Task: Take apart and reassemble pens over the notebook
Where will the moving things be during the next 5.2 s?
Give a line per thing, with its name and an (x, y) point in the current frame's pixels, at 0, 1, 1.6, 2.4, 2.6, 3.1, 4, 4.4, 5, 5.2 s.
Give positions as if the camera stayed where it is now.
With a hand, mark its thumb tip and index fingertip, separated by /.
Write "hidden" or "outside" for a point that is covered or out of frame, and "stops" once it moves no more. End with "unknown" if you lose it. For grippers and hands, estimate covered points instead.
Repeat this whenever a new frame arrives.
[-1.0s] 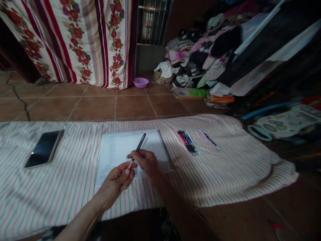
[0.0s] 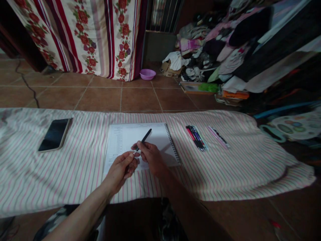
black pen barrel: (144, 139) (142, 139) (153, 134) (152, 134) (155, 132) (149, 135) (143, 136) (140, 137) (155, 131) (156, 132)
thin pen ink refill: hidden hidden (140, 149) (140, 149) (141, 148) (135, 142) (138, 143) (136, 141) (142, 147) (143, 147)
right hand: (138, 141)/(133, 149) (137, 141)/(132, 148) (147, 135)/(143, 139) (147, 134)/(143, 138) (150, 133)/(146, 136) (142, 139)/(140, 142) (136, 140)/(136, 150) (134, 141)/(134, 148) (152, 132)/(151, 133) (153, 132)/(151, 133)

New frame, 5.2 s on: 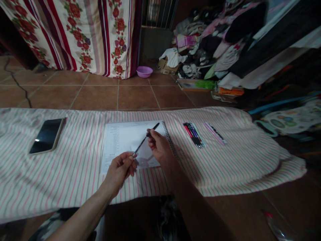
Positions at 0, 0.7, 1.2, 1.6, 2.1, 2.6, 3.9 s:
black pen barrel: (153, 130) (152, 129) (152, 129) (146, 131) (145, 131) (144, 131) (138, 134)
thin pen ink refill: (140, 145) (139, 145) (139, 145) (136, 147) (135, 146) (134, 145) (131, 145)
left hand: (136, 156)/(137, 157) (135, 155)/(136, 156) (136, 155)/(136, 157) (134, 153)/(135, 155) (134, 152)/(135, 154) (133, 151)/(134, 153) (132, 147)/(132, 151)
right hand: (150, 130)/(149, 131) (150, 129)/(148, 130) (149, 130)/(147, 130) (143, 133)/(142, 133) (141, 134)/(140, 134) (140, 135)/(138, 134) (133, 140)/(132, 139)

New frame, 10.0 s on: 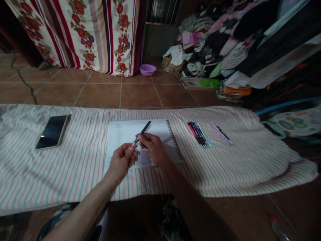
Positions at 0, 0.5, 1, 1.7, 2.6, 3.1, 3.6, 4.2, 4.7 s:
black pen barrel: (144, 131) (142, 131) (142, 131) (144, 130) (154, 129) (159, 127) (149, 129) (144, 133) (143, 135)
thin pen ink refill: (135, 143) (134, 142) (134, 144) (136, 141) (141, 140) (141, 139) (133, 134) (139, 135) (139, 135)
left hand: (136, 146)/(136, 147) (136, 147)/(135, 148) (136, 148)/(136, 149) (137, 146)/(137, 148) (135, 148)/(134, 153) (132, 149)/(132, 155) (127, 147)/(128, 150) (134, 144)/(135, 148) (135, 144)/(134, 150)
right hand: (138, 136)/(138, 141) (137, 137)/(134, 138) (137, 137)/(134, 139) (138, 135)/(136, 139) (149, 129)/(147, 130) (154, 128)/(152, 127) (145, 131)/(144, 133) (133, 137)/(135, 145) (134, 136)/(133, 142)

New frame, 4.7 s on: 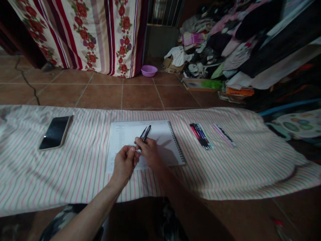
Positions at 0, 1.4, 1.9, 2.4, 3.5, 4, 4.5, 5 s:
black pen barrel: (145, 136) (159, 129) (158, 129) (155, 130) (154, 131) (154, 130) stops
thin pen ink refill: (141, 137) (141, 140) (143, 143) (142, 143) (140, 143) (140, 142) (139, 141) (137, 141)
left hand: (138, 146)/(137, 151) (135, 150)/(135, 153) (136, 152)/(137, 156) (135, 152)/(136, 156) (134, 152)/(135, 155) (133, 151)/(133, 153) (130, 153)/(130, 150) (126, 152)/(127, 149)
right hand: (136, 138)/(135, 144) (157, 126)/(155, 128) (155, 126)/(155, 129) (152, 127)/(151, 130) (152, 129)/(151, 129) stops

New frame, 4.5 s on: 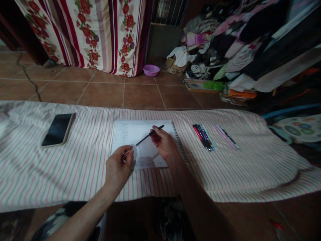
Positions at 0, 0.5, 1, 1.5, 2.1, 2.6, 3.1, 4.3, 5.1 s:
black pen barrel: (156, 130) (155, 130) (154, 127) (152, 128) (150, 129) (148, 130) (144, 133) (140, 136) (143, 134)
thin pen ink refill: (142, 141) (140, 140) (137, 140) (137, 141) (136, 142) (135, 143) hidden hidden hidden
right hand: (155, 129)/(155, 127) (155, 129)/(154, 126) (151, 129)/(150, 124) (149, 129)/(148, 126) (147, 130)/(146, 128) (144, 132)/(143, 130) (140, 134)/(139, 132) (135, 141)/(133, 136) (138, 138)/(135, 137)

